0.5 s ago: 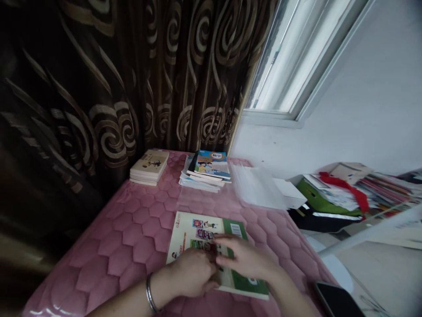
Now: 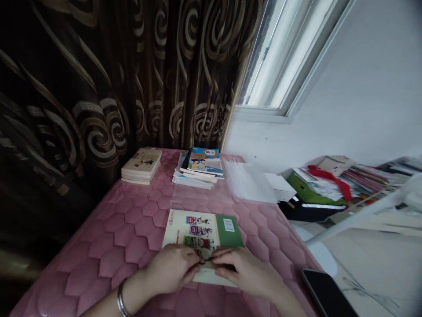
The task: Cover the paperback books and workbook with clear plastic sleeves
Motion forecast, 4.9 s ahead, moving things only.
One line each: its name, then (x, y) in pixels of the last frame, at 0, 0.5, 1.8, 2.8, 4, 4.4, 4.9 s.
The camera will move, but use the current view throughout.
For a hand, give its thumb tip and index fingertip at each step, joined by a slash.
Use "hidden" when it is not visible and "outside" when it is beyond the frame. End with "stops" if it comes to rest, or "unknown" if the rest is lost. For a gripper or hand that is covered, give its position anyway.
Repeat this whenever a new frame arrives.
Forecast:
left hand: (197, 268)/(198, 267) (183, 250)/(187, 250) (173, 230)/(172, 222) (174, 226)/(172, 233) (175, 216)/(170, 224) (174, 209)/(168, 219) (175, 211)/(170, 220)
right hand: (219, 270)/(208, 269) (212, 255)/(211, 266) (203, 238)/(191, 230) (181, 243)/(183, 244) (180, 245)/(177, 248) (182, 265)/(175, 264) (208, 254)/(198, 249)

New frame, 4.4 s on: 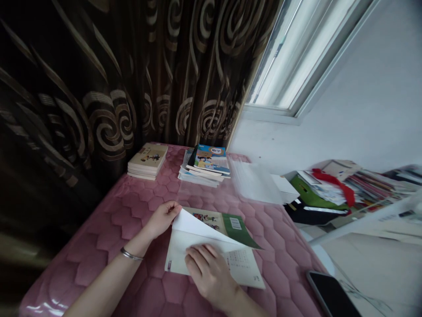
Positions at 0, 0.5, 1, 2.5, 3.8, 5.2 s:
green and cream paperback workbook: (214, 245) (212, 245) (213, 245) (212, 240) (215, 234) (214, 233)
left hand: (183, 206)/(176, 215) (183, 208)/(177, 216) (182, 207)/(178, 215) (177, 199)/(172, 206) (187, 178)/(184, 185) (186, 181)/(180, 187)
right hand: (192, 261)/(184, 260) (218, 252)/(207, 246) (218, 261)/(206, 251) (217, 262)/(207, 256) outside/(120, 296) unknown

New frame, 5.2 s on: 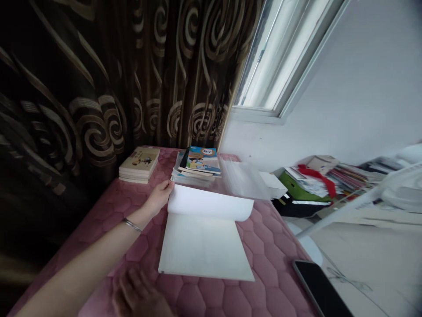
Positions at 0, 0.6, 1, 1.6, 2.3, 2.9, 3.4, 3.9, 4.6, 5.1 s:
green and cream paperback workbook: (206, 232) (207, 242) (206, 240) (207, 243) (208, 246) (208, 245) (210, 245) (207, 247) (207, 245) (207, 243)
left hand: (178, 183)/(173, 189) (172, 205)/(174, 211) (177, 183)/(176, 184) (179, 192)/(179, 189) (190, 228)/(192, 212) (177, 232)/(180, 213) (195, 236)/(197, 219) (151, 203)/(152, 194) (164, 197)/(163, 192) (179, 197)/(178, 189)

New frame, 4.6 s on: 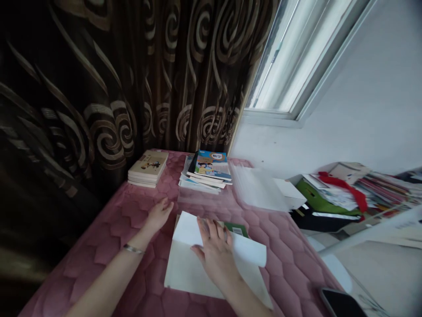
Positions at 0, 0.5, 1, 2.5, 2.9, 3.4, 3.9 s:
green and cream paperback workbook: (216, 259) (216, 257) (214, 255) (214, 250) stops
clear plastic book sleeve: (211, 204) (209, 203) (209, 203) (209, 199) (210, 197) stops
left hand: (171, 203)/(170, 198) (186, 205)/(186, 195) (188, 214)/(187, 194) (185, 212)/(181, 197) stops
right hand: (196, 241)/(199, 219) (188, 239)/(190, 216) (190, 238)/(189, 218) (243, 212)/(243, 218) (243, 210)/(245, 216) (249, 212)/(251, 215) (247, 210)/(251, 213)

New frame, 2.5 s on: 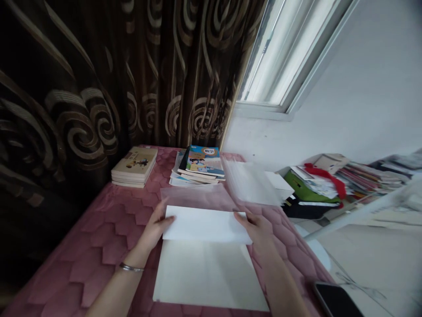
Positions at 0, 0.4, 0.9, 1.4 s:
right hand: (236, 211)/(237, 217) (237, 209)/(239, 215) (243, 210)/(244, 214) (240, 209)/(245, 211)

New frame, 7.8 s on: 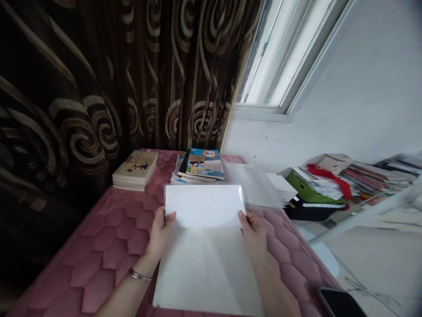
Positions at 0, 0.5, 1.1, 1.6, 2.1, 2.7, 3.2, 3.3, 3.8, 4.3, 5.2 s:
green and cream paperback workbook: (206, 246) (206, 245) (206, 244) (207, 244) (207, 245) (207, 245) (205, 251) (201, 261) (195, 274) (196, 263) (196, 261)
clear plastic book sleeve: (204, 195) (204, 194) (204, 193) (205, 193) (205, 193) (206, 194) (201, 198) (195, 206) (194, 213) (195, 210) (195, 208)
left hand: (176, 212)/(171, 211) (177, 215)/(171, 209) (176, 214)/(170, 209) (176, 212)/(172, 209) (175, 211)/(168, 204) outside/(220, 291) (208, 309)/(211, 285) outside/(211, 297) (187, 254)/(194, 233) (185, 234)/(187, 217) (174, 227)/(176, 212)
right hand: (240, 212)/(240, 216) (239, 213)/(239, 217) (236, 214)/(244, 212) (237, 214)/(238, 219) (236, 214)/(242, 224) (237, 214)/(246, 225) (231, 214)/(239, 225) (227, 216)/(236, 227) (225, 221)/(228, 230) (227, 222)/(228, 213) (203, 245)/(199, 227)

